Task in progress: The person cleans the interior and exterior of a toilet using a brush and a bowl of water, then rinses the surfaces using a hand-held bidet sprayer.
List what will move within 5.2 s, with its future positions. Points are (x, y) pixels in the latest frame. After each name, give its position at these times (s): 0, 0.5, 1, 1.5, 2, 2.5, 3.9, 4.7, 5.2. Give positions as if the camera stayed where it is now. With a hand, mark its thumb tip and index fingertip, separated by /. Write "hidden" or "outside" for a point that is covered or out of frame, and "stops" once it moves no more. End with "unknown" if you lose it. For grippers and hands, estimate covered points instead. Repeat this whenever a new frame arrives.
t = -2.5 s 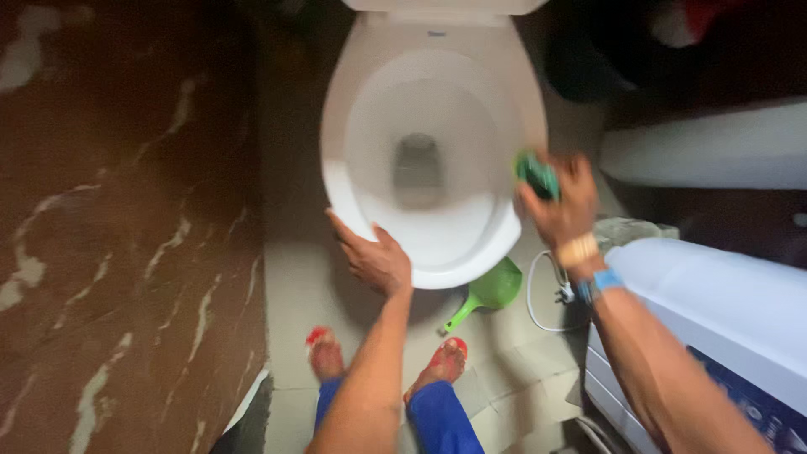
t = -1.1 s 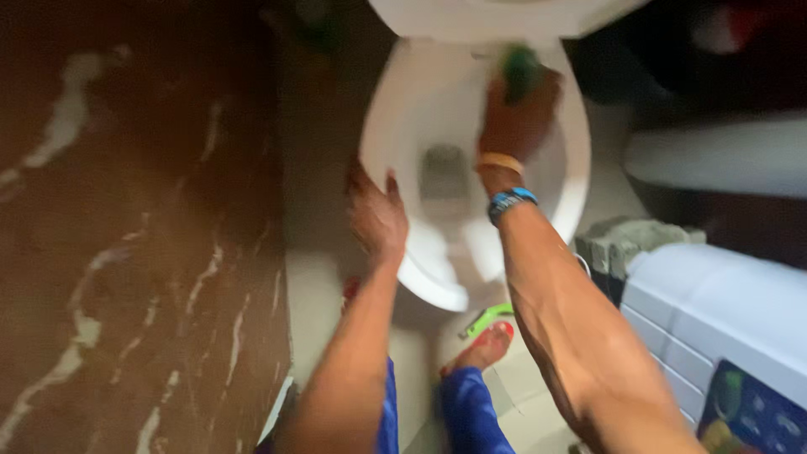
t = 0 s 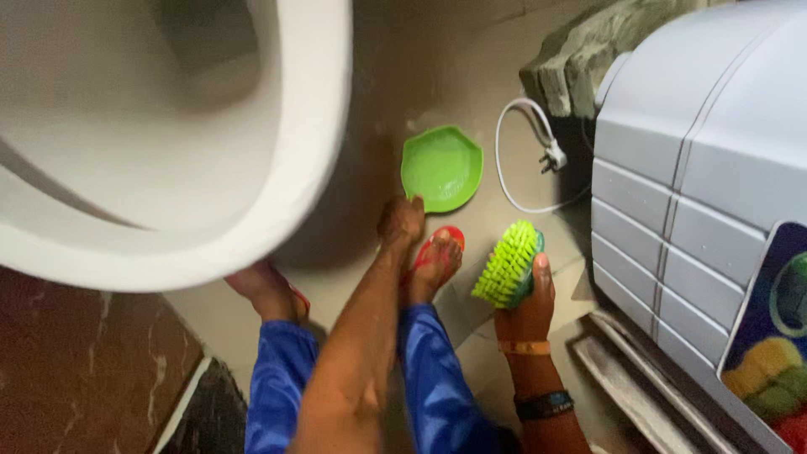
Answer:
green scrub brush: (511, 265) (635, 330) (44, 345) outside outside hidden outside (296, 24) outside
green plastic water scoop: (441, 170) (477, 321) hidden hidden hidden hidden hidden hidden hidden
left hand: (426, 204)/(425, 221) (431, 355)/(435, 381) outside outside unknown
right hand: (545, 259)/(522, 241) (712, 333)/(656, 272) (11, 377)/(26, 270) outside outside outside outside (281, 111)/outside outside

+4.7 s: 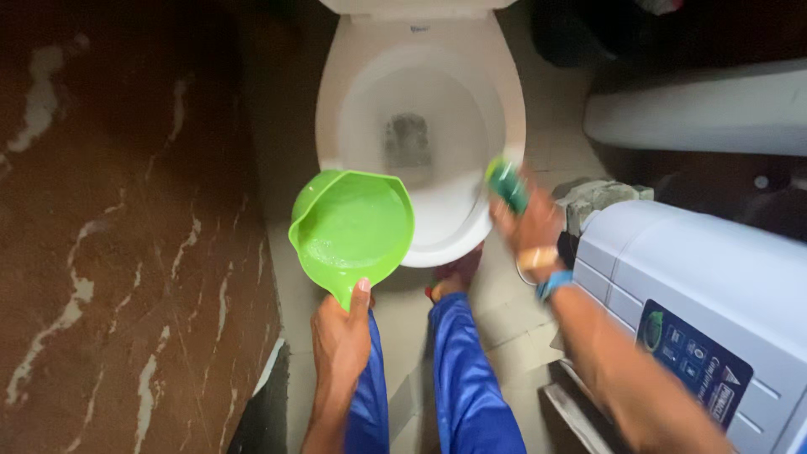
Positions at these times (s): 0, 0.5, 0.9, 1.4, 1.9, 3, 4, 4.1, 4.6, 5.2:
green scrub brush: (507, 185) (504, 134) (536, 94) (411, 87) (457, 79) (431, 55) (334, 31) (346, 53) outside outside
green plastic water scoop: (353, 232) (355, 227) (349, 212) (302, 176) (291, 161) (263, 86) (210, 188) (209, 213) (223, 204) (250, 230)
left hand: (362, 281)/(363, 296) (374, 276)/(373, 297) (362, 264)/(369, 286) (312, 241)/(320, 260) (300, 221)/(308, 249) (295, 152)/(311, 180) (237, 257)/(257, 267) (230, 258)/(250, 256) (237, 261)/(263, 284) (255, 264)/(284, 286)
right hand: (490, 203)/(518, 170) (507, 140)/(532, 135) (503, 94)/(535, 113) (397, 100)/(428, 85) (432, 73)/(477, 89) (447, 18)/(470, 35) (368, 18)/(352, 26) (339, 27)/(384, 24) outside outside

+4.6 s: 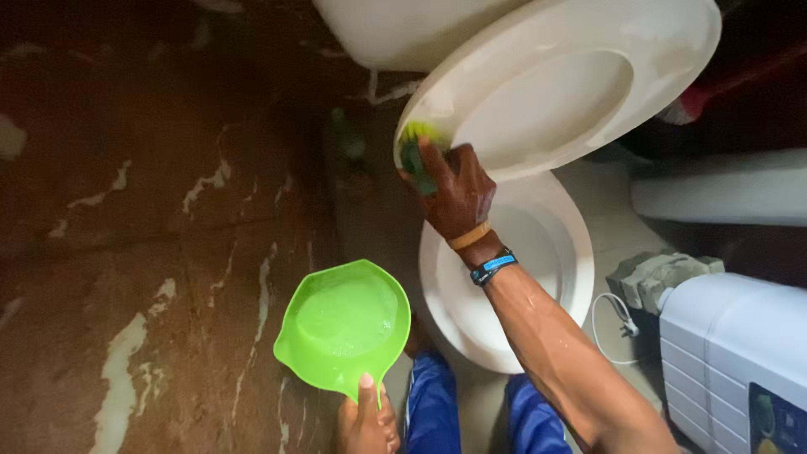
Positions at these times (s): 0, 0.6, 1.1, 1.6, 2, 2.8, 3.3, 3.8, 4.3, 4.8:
green scrub brush: (420, 156) (454, 153) (592, 72) (669, 95) (638, 73) (637, 99) (603, 130) (580, 161) (571, 153) (546, 116)
green plastic water scoop: (344, 328) (371, 348) (358, 357) (366, 354) (386, 344) (409, 340) (399, 339) (385, 347) (378, 331) (349, 338)
white toilet seat ring: (549, 98) (549, 98) (549, 98) (549, 98) (549, 98) (549, 98) (549, 98) (549, 98) (549, 98) (538, 137)
left hand: (364, 376)/(384, 391) (383, 378)/(402, 391) (374, 380)/(389, 370) (375, 371)/(390, 362) (403, 395)/(416, 390) (426, 378)/(429, 370) (417, 386)/(418, 373) (398, 390)/(408, 388) (396, 393)/(415, 402) (370, 397)/(385, 389)
right hand: (412, 173)/(427, 136) (429, 146)/(491, 103) (610, 36)/(667, 56) (635, 104)/(721, 45) (599, 103)/(674, 40) (615, 107)/(676, 73) (592, 128)/(644, 109) (600, 149)/(585, 145) (590, 140)/(601, 166) (610, 102)/(574, 96)

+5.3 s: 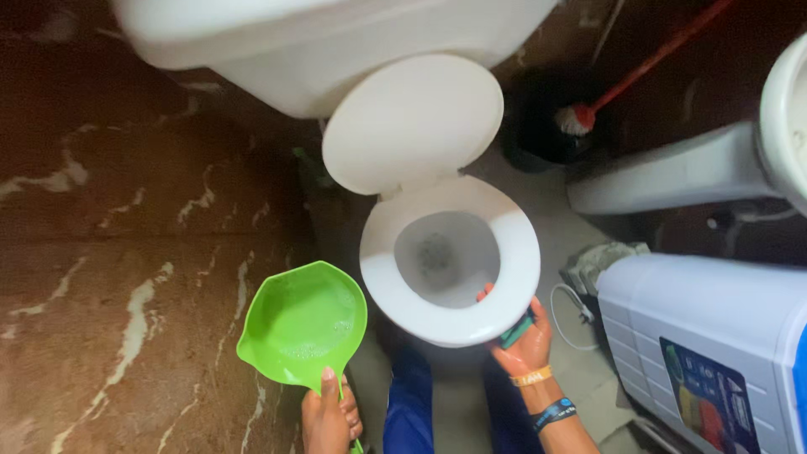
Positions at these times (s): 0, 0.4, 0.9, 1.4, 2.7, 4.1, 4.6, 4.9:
green scrub brush: (514, 332) (517, 340) (548, 318) (447, 246) (436, 183) (459, 117) (358, 178) (461, 97)
green plastic water scoop: (304, 325) (348, 311) (375, 283) (384, 225) (353, 258) (342, 301) (345, 316) (356, 303)
left hand: (325, 368)/(345, 382) (361, 351)/(378, 370) (385, 321)/(400, 343) (401, 269)/(411, 294) (369, 294)/(381, 314) (359, 336)/(372, 349) (363, 351)/(374, 353) (369, 354)/(382, 355)
right hand: (535, 298)/(499, 282) (530, 300)/(509, 299) (559, 309)/(558, 322) (471, 237)/(453, 238) (424, 197)/(438, 182) (463, 120)/(490, 128) (370, 183)/(381, 161) (409, 143)/(430, 128)

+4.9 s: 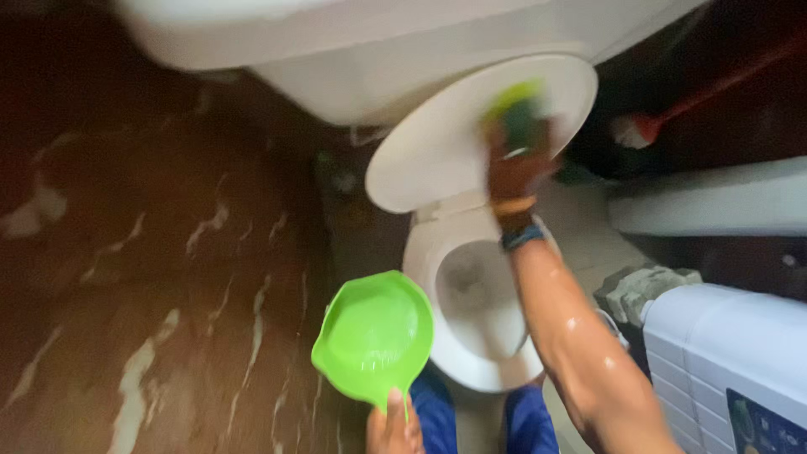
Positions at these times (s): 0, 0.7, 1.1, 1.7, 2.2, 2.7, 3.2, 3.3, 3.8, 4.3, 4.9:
green scrub brush: (516, 116) (462, 198) (408, 232) (496, 156) (524, 416) (500, 406) (489, 395) (486, 415) (489, 253) (463, 259) (477, 229)
green plastic water scoop: (375, 338) (367, 363) (360, 379) (369, 386) (402, 451) (409, 446) outside outside (432, 374) (441, 324) (462, 286)
white toilet lid: (477, 134) (477, 134) (477, 134) (455, 175) (516, 316) (487, 298) (477, 282) stops
left hand: (389, 401)/(402, 400) (382, 416)/(395, 408) (371, 442)/(376, 412) (403, 447)/outside outside outside outside outside (471, 428)/(487, 445) (473, 372)/(479, 381) (489, 336)/(493, 349)
right hand: (449, 166)/(475, 150) (452, 210)/(458, 207) (418, 252)/(410, 204) (505, 192)/(535, 141) (543, 432)/(539, 396) (507, 410)/(501, 381) (499, 404)/(489, 386) (499, 426)/(487, 398) (477, 311)/(474, 290) (467, 258)/(477, 245) (470, 282)/(472, 268)

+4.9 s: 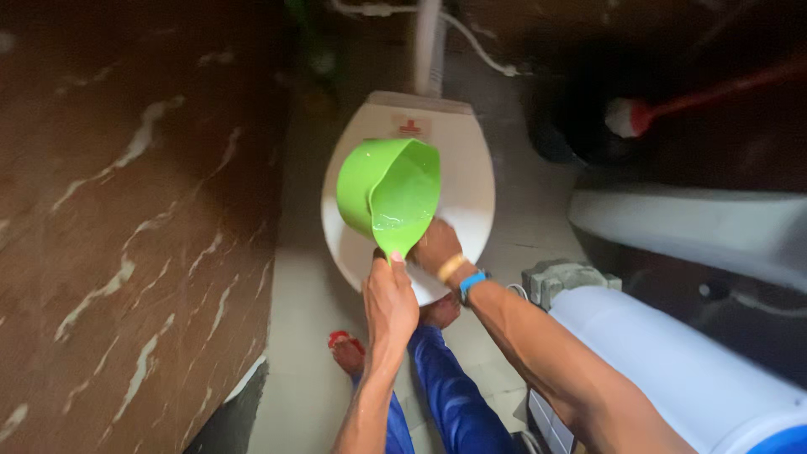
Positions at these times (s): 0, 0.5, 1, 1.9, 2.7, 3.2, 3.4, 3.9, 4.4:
green scrub brush: (441, 160) (463, 138) hidden hidden (439, 224) (433, 221) (431, 220) (456, 209) (473, 159)
green plastic water scoop: (390, 194) (387, 181) (319, 244) (294, 286) (317, 288) (348, 286) (376, 251) (370, 225) (361, 235)
left hand: (396, 252)/(398, 270) (391, 245)/(398, 269) (334, 293)/(355, 318) (313, 337)/(341, 350) (321, 346)/(337, 369) (350, 343)/(354, 363) (373, 309)/(372, 328) (388, 277)/(400, 295) (375, 290)/(387, 304)
right hand: (415, 215)/(423, 202) (452, 165)/(465, 148) (383, 249)/(380, 225) (374, 266)/(368, 246) (428, 238)/(446, 228) (406, 247)/(417, 226) (419, 227)/(439, 204) (446, 219)/(466, 196) (458, 168)/(486, 151)

